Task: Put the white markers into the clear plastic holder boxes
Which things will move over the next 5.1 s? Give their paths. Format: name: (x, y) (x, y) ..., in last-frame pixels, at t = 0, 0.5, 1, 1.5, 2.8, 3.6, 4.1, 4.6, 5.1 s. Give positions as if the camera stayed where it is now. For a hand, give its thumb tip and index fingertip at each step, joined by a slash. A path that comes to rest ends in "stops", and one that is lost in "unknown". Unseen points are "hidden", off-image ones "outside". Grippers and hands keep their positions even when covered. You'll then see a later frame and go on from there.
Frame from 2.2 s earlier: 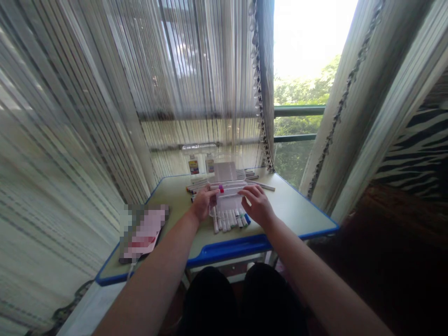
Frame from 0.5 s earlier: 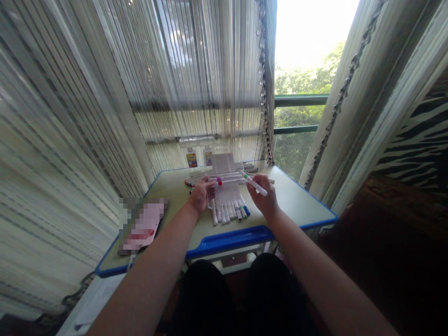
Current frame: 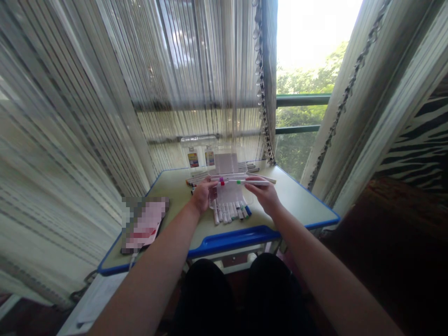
white marker with green band: (251, 183) (248, 184) (243, 185) (240, 184) (236, 187) (234, 186) (234, 185) (229, 185) (222, 183)
left hand: (220, 184)/(220, 177) (220, 183)/(220, 177) (221, 183)/(220, 177) (220, 184)/(220, 177) (224, 188)/(225, 179) (224, 189)/(224, 179) (225, 189)/(222, 180) (219, 188)/(217, 176) (211, 184)/(210, 174)
right hand: (244, 184)/(246, 181) (246, 184)/(251, 181) (245, 185)/(253, 178) (246, 181)/(248, 182) (242, 186)/(250, 168) (246, 184)/(248, 168) (247, 184)/(249, 168) (248, 193)/(243, 194) (244, 200)/(241, 198)

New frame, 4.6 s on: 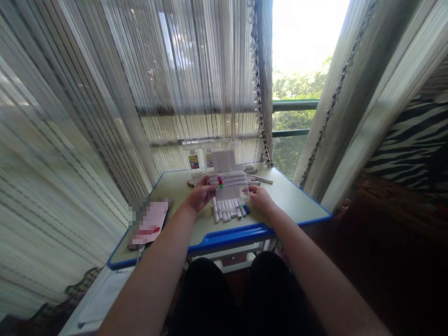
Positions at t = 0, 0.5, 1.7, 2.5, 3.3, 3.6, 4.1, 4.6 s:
white marker with blue cap: (245, 206) (244, 204) (253, 177) (242, 180) (252, 182) (254, 181) (254, 182) (240, 185)
right hand: (247, 193)/(242, 194) (242, 200)/(240, 198) (256, 180)/(252, 177) (249, 184)/(243, 179) (249, 185)/(252, 178) (252, 185)/(263, 166) (252, 184)/(265, 171) (246, 183)/(255, 180)

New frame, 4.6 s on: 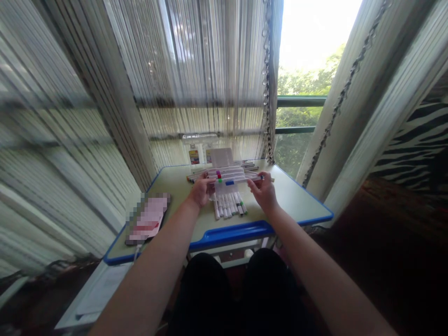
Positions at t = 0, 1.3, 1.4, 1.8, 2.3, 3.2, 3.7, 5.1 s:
left hand: (218, 182)/(216, 172) (224, 183)/(224, 175) (224, 182)/(224, 174) (224, 181)/(224, 174) (225, 189)/(225, 175) (225, 188)/(225, 174) (224, 186)/(222, 173) (222, 182)/(223, 174)
right hand: (248, 180)/(257, 177) (243, 181)/(246, 184) (243, 182)/(246, 184) (244, 181)/(248, 176) (243, 181)/(247, 178) (246, 180)/(247, 177) stops

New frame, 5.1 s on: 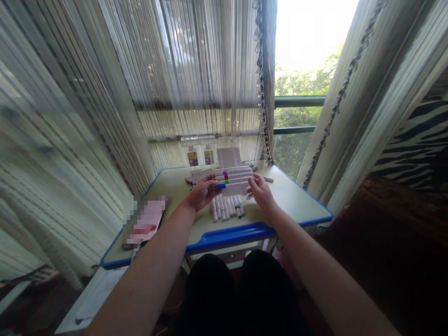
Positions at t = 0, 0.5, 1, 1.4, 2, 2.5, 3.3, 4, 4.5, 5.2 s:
clear plastic marker case: (232, 177) (229, 177) (218, 172) (217, 173) (216, 173) (218, 173) (220, 174) (223, 175) (229, 177) (228, 178)
white marker with green band: (234, 179) (230, 179) (219, 175) (217, 176) (218, 177) (218, 178) (221, 178) (224, 179) (230, 183) (228, 182)
white marker with blue cap: (233, 184) (229, 184) (219, 180) (218, 181) (218, 181) (218, 181) (221, 182) (224, 184) (228, 187) (227, 187)
white marker with light green band: (240, 205) (240, 205) (244, 201) (242, 196) (245, 184) (251, 181) (248, 181) (230, 190) stops
left hand: (219, 184)/(221, 176) (213, 173)/(223, 170) (200, 170)/(210, 169) (197, 170)/(207, 170) (197, 171)/(207, 170) (199, 170)/(207, 170) (201, 170)/(210, 170) (204, 170)/(213, 170) (210, 171)/(219, 172) (211, 171)/(219, 172)
right hand: (247, 177)/(248, 176) (248, 177)/(244, 178) (243, 195)/(238, 193) (243, 197)/(240, 192) (249, 188)/(246, 186) (253, 181)/(247, 172) (247, 184)/(245, 178) (231, 193)/(229, 188) (229, 194)/(230, 192) (230, 194)/(229, 194)

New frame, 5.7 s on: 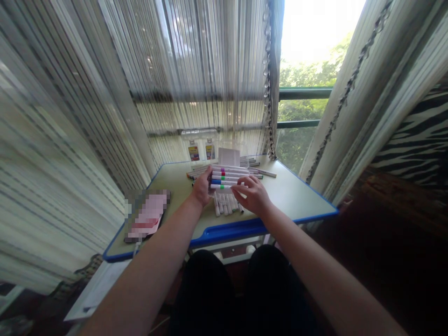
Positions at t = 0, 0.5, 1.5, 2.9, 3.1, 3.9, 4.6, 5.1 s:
clear plastic marker case: (230, 174) (228, 172) (235, 170) (234, 169) (232, 168) (222, 163) (222, 164) (226, 165)
white marker with green band: (230, 178) (229, 175) (236, 174) (236, 173) (234, 172) (224, 166) (224, 167) (228, 167)
white marker with blue cap: (228, 182) (229, 180) (236, 179) (236, 178) (234, 177) (224, 170) (225, 171) (228, 171)
white marker with light green band: (229, 187) (229, 184) (237, 183) (237, 182) (234, 181) (226, 174) (226, 175) (230, 175)
white marker with black band: (239, 204) (239, 204) (239, 204) (239, 204) (239, 204) (254, 190) (268, 179) (257, 180)
left hand: (213, 165)/(219, 168) (209, 164)/(218, 166) (229, 186)/(226, 170) (229, 187)/(223, 165) (226, 185)/(221, 165) (219, 179)/(210, 159) (219, 180)/(211, 160) (220, 181)/(213, 161)
right hand: (233, 190)/(230, 189) (241, 183)/(245, 167) (248, 181)/(252, 161) unknown

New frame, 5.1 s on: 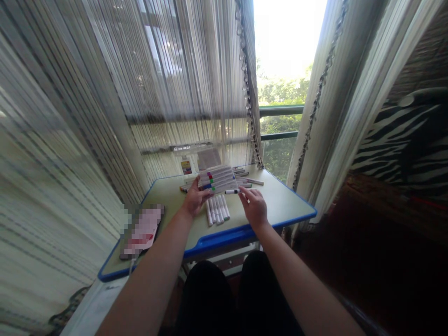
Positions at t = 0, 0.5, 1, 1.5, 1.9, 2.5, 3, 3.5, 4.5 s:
clear plastic marker case: (216, 177) (222, 180) (223, 181) (223, 182) (224, 182) (225, 182) (226, 181) (227, 180) (227, 193)
white marker with green band: (218, 179) (224, 182) (225, 183) (223, 185) (224, 184) (226, 184) (226, 182) (227, 183) (231, 196)
white marker with blue cap: (219, 183) (225, 186) (225, 187) (223, 189) (224, 189) (226, 188) (227, 187) (228, 187) (234, 198)
white marker with light green band: (221, 187) (225, 189) (225, 191) (224, 193) (225, 192) (226, 193) (228, 191) (229, 191) (237, 201)
white marker with black band: (240, 190) (230, 196) (230, 195) (225, 198) (226, 197) (227, 196) (228, 196) (230, 195) (240, 204)
left hand: (212, 193)/(204, 175) (218, 194)/(213, 177) (217, 196)/(215, 177) (214, 193)/(212, 177) (219, 189)/(213, 177) (220, 195)/(218, 177) (221, 196)/(218, 178) (222, 200)/(220, 182) (198, 178)/(209, 187)
right hand: (240, 193)/(237, 188) (235, 198)/(225, 192) (234, 195)/(228, 192) (229, 199)/(224, 196) (228, 199)/(226, 196) (233, 196)/(231, 191) (238, 190)/(239, 187) (241, 191)/(242, 186) (250, 191)/(250, 192)

